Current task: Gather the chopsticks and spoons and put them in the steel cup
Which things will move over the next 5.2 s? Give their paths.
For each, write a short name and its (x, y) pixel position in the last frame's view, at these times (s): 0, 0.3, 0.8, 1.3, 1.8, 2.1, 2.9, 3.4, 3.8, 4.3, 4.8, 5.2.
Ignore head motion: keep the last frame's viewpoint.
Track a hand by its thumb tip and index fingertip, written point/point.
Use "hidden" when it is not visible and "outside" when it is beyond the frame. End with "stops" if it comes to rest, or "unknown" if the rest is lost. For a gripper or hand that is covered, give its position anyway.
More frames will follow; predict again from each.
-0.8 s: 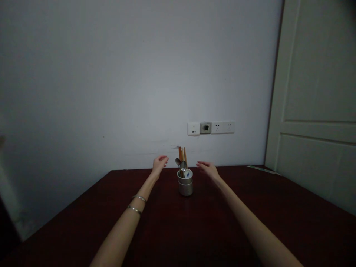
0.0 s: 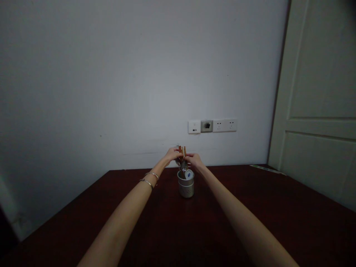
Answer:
left hand: (183, 156)/(184, 153) (184, 155)/(183, 154) (184, 155)/(183, 156) (185, 155)/(183, 157) (185, 153)/(182, 157) (185, 153)/(183, 157) (173, 156)/(173, 160) (153, 186)/(150, 179) (151, 188)/(151, 184) (151, 189)/(151, 184) (176, 193)/(169, 177) (193, 184)/(185, 172)
right hand: (183, 158)/(182, 156) (184, 158)/(182, 156) (184, 158)/(183, 157) (184, 159)/(183, 156) (184, 160)/(183, 158) (184, 160)/(184, 159) (199, 166)/(198, 167) (223, 191)/(223, 188) (225, 193)/(223, 189) stops

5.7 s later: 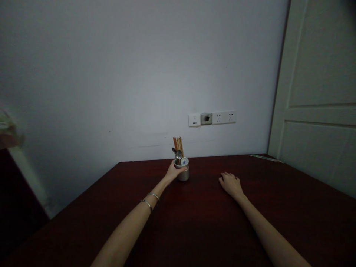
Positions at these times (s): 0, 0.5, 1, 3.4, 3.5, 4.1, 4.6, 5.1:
steel cup: (182, 170) (146, 172) (135, 178) stops
white ceramic spoon: (185, 162) (149, 163) (138, 168) (137, 170) stops
slim small-bowled steel spoon: (174, 151) (139, 153) (127, 158) (126, 161) stops
large steel spoon: (179, 156) (143, 157) (132, 163) stops
left hand: (186, 169)/(182, 161) (150, 169)/(146, 163) (139, 175)/(134, 169) (126, 179)/(129, 176) (126, 179)/(129, 175) (129, 177)/(131, 177) (126, 176)/(129, 174) (128, 172)/(130, 170)
right hand: (222, 178)/(221, 175) (221, 179)/(222, 176) (221, 179)/(222, 175) (218, 177)/(219, 174) (209, 171)/(209, 167) (139, 162)/(139, 161) (136, 166)/(135, 167) (137, 166)/(136, 168)

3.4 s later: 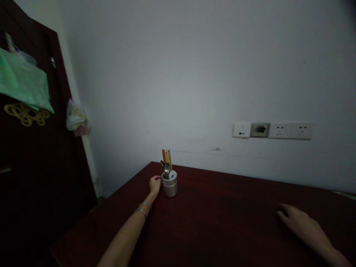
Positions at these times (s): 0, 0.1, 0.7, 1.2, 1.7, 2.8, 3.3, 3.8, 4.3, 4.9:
white ceramic spoon: (173, 175) (173, 175) (173, 175) (173, 175) (173, 175) (174, 167) (188, 162) (190, 178) (189, 180) (192, 178)
left hand: (159, 181)/(162, 178) (159, 180)/(162, 177) (162, 179)/(164, 180) (160, 177)/(163, 176) (163, 174)/(165, 172) (165, 174)/(167, 174) unknown
right hand: (277, 210)/(277, 205) (264, 199)/(261, 193) (177, 168)/(176, 166) (173, 172)/(171, 172) (174, 172)/(173, 173) (179, 162)/(176, 162) (195, 157)/(195, 158) (197, 175)/(197, 175) (196, 178)/(196, 177) (194, 173)/(194, 169)

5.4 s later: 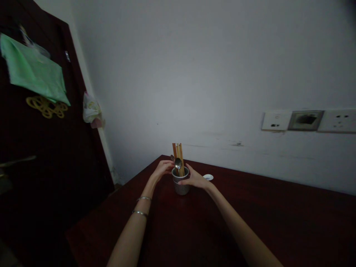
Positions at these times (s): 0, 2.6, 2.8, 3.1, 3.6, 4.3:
slim small-bowled steel spoon: (172, 159) hidden (159, 182) stops
large steel spoon: (178, 164) (178, 164) (178, 164) (178, 164) (178, 165) (164, 160)

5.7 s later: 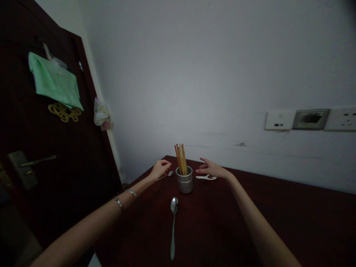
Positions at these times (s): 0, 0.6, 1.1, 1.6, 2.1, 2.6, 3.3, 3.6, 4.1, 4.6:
reddish-brown wooden chopstick: hidden (178, 155) (178, 152) (177, 129) (170, 173) (118, 214) (122, 219) (146, 195) stops
reddish-brown wooden chopstick: hidden (179, 156) (178, 153) (180, 131) (178, 170) (208, 222) (212, 226) stops
left hand: (172, 164)/(172, 167) (180, 158)/(180, 160) (179, 152)/(179, 154) (178, 124)/(178, 127) (182, 152)/(183, 155) (154, 184)/(150, 186) (145, 201)/(145, 201) (157, 185)/(153, 187) unknown
right hand: (197, 171)/(200, 158) (204, 165)/(203, 159) (205, 165)/(205, 158) (206, 145)/(203, 143) (177, 163)/(180, 160) (198, 213)/(197, 206) (207, 222)/(204, 220) (206, 215)/(205, 213) (216, 201)/(212, 202) (220, 201)/(215, 202)

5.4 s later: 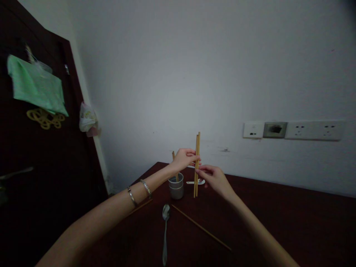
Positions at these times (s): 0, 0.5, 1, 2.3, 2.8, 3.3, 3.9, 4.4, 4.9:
light bamboo chopstick: (198, 164) (169, 136) (150, 174) (162, 170) stops
light bamboo chopstick: (196, 166) (213, 183) (222, 201) stops
light bamboo chopstick: hidden (175, 168) (175, 168) (175, 168) (171, 165) (179, 148) (193, 144) (189, 164) (191, 174)
light bamboo chopstick: hidden (177, 167) (177, 167) (177, 166) (174, 162) (183, 144) (217, 173) (227, 191) (225, 194)
left hand: (202, 158)/(200, 158) (169, 139)/(169, 137) (156, 172)/(156, 174) (179, 168)/(178, 166) (176, 160)/(176, 161) (183, 137)/(185, 137) (202, 140)/(205, 141) (198, 168)/(199, 168) (198, 174)/(195, 175)
right hand: (197, 170)/(195, 171) (212, 184)/(215, 188) (221, 202)/(222, 201) (216, 196)/(218, 195) (213, 192)/(216, 194) (196, 159)/(194, 158) (215, 173)/(216, 176) (227, 190)/(227, 190) (226, 194)/(226, 193)

